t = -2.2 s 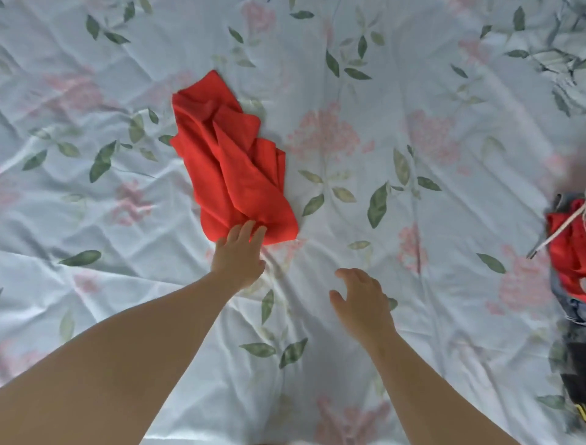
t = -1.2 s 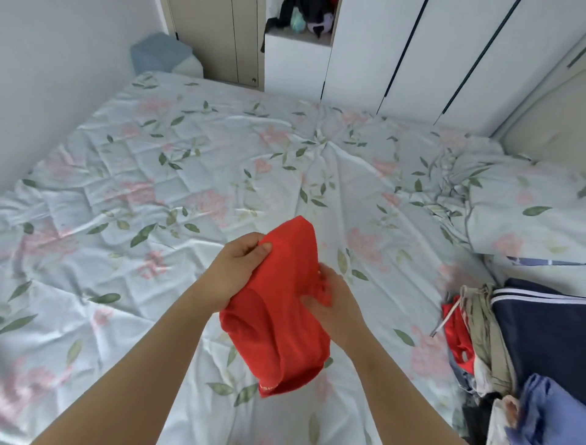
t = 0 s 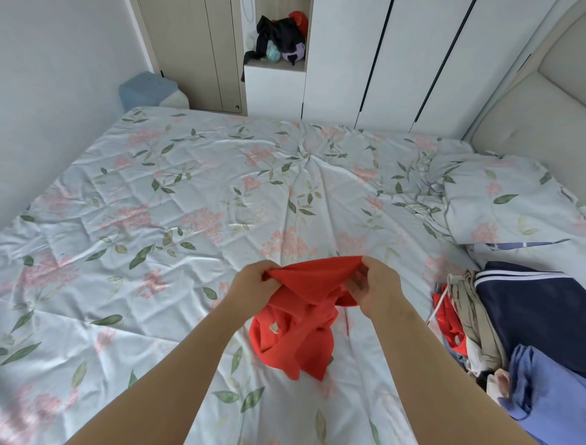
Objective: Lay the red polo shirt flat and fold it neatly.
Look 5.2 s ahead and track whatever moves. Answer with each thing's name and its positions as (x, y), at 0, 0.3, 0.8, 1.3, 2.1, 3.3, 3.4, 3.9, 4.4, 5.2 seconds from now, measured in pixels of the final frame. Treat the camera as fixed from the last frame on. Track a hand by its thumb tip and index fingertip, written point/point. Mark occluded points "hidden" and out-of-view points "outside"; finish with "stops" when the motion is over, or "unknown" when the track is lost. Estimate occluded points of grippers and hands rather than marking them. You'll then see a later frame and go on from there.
red polo shirt: (300, 314) (279, 330) (301, 307) (286, 325) (303, 255) (306, 314) (301, 315) (299, 307) (303, 291) (288, 299)
left hand: (275, 278)/(285, 277) (298, 262)/(297, 251) (289, 290)/(291, 289) (301, 261)/(295, 264) (264, 172)/(254, 156) (238, 176)/(236, 182) (242, 202)/(242, 205) (255, 235)/(257, 237) (272, 235)/(270, 219) (211, 262)/(205, 261)
right hand: (356, 263)/(354, 260) (309, 276)/(306, 249) (340, 253)/(326, 258) (315, 277)/(312, 273) (363, 154)/(378, 159) (385, 197)/(385, 214) (370, 223)/(380, 240) (343, 245)/(341, 250) (329, 236)/(336, 222) (303, 268)/(306, 254)

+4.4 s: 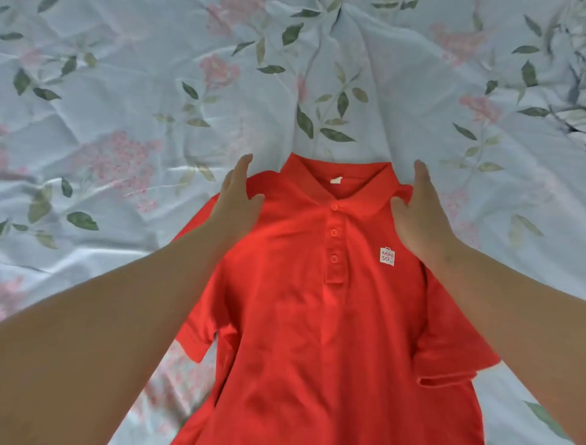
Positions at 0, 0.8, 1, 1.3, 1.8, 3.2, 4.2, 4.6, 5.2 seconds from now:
red polo shirt: (330, 321) (298, 334) (310, 340) (331, 345) (333, 350) (326, 422) (315, 424) (318, 420) (309, 401)
left hand: (260, 196)/(254, 156) (131, 259)/(120, 254) (205, 262)/(193, 216) (348, 327)/(337, 278) (349, 350)/(339, 304) outside outside outside (164, 317)/(176, 338)
right hand: (394, 196)/(411, 161) (331, 267)/(336, 233) (380, 292)/(383, 266) (468, 320)/(504, 326) (544, 295)/(550, 288) outside outside outside (301, 388)/(302, 372)

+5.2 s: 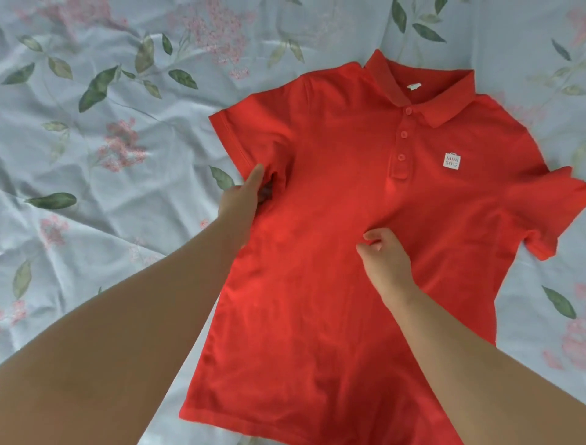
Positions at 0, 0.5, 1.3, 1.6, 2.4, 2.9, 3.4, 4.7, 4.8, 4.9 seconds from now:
red polo shirt: (366, 252) (370, 236) (408, 235) (396, 238) (389, 240) (315, 231) (308, 243) (300, 252) stops
left hand: (262, 164)/(266, 187) (347, 155)/(330, 116) (363, 181)/(347, 144) (421, 172)/(430, 159) (434, 160)/(445, 143) (306, 130)/(296, 88) (283, 202)/(287, 173) (208, 353)/(213, 342) (207, 356)/(211, 343) (216, 356)/(211, 328)
right hand: (359, 244)/(361, 236) (413, 222)/(410, 218) (497, 196)/(501, 180) (491, 230)/(502, 226) (436, 256)/(450, 219) (311, 273)/(310, 250) (259, 303)/(256, 305) (322, 390)/(326, 402) (324, 406)/(331, 410) (319, 401)/(329, 398)

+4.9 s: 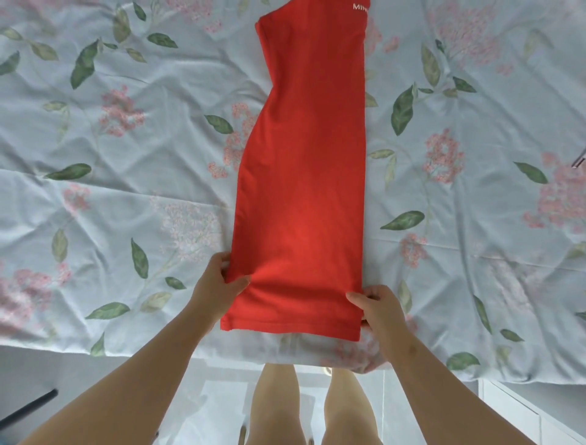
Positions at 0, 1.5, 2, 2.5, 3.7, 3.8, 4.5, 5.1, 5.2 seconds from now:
red polo shirt: (302, 181) (308, 176) (309, 166) (310, 141) (317, 201) (317, 202) (522, 203) outside outside
left hand: (247, 277)/(238, 256) (258, 239)/(256, 219) (256, 107)/(249, 111) (271, 111)/(254, 122) (269, 205)/(249, 208) (274, 186)/(248, 193) (482, 161)/(449, 159) outside outside
right hand: (344, 294)/(352, 293) (355, 248)/(353, 241) (358, 121)/(363, 120) (360, 114)/(369, 119) (356, 226)/(369, 222) (353, 206)/(374, 201) outside outside outside

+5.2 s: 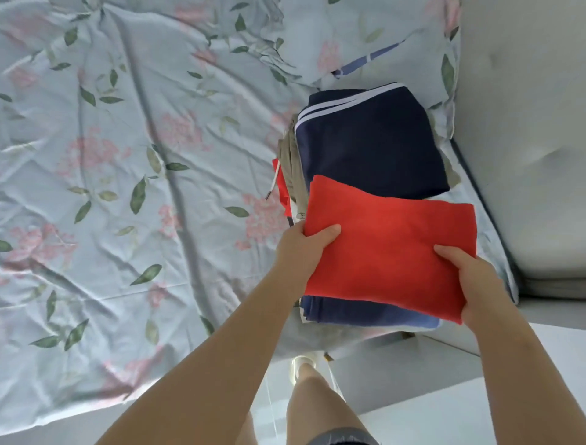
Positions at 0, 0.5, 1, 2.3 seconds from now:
red polo shirt: (389, 250) (365, 259) (345, 272) (354, 276)
stack of folded clothes with blue garment: (366, 310) (366, 310) (366, 310) (367, 276)
left hand: (335, 223)/(328, 224) (344, 240)/(311, 215) (323, 260)/(289, 243) (336, 261)/(308, 248)
right hand: (426, 246)/(430, 251) (376, 250)/(393, 227) (352, 262)/(364, 242) (395, 256)/(417, 253)

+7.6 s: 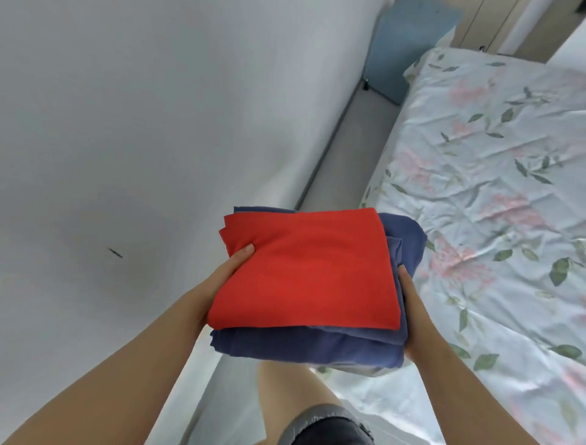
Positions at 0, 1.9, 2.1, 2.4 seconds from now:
red polo shirt: (307, 269) (487, 96) (477, 106) (469, 111)
stack of folded clothes with blue garment: (316, 294) (483, 102) (473, 111) (466, 116)

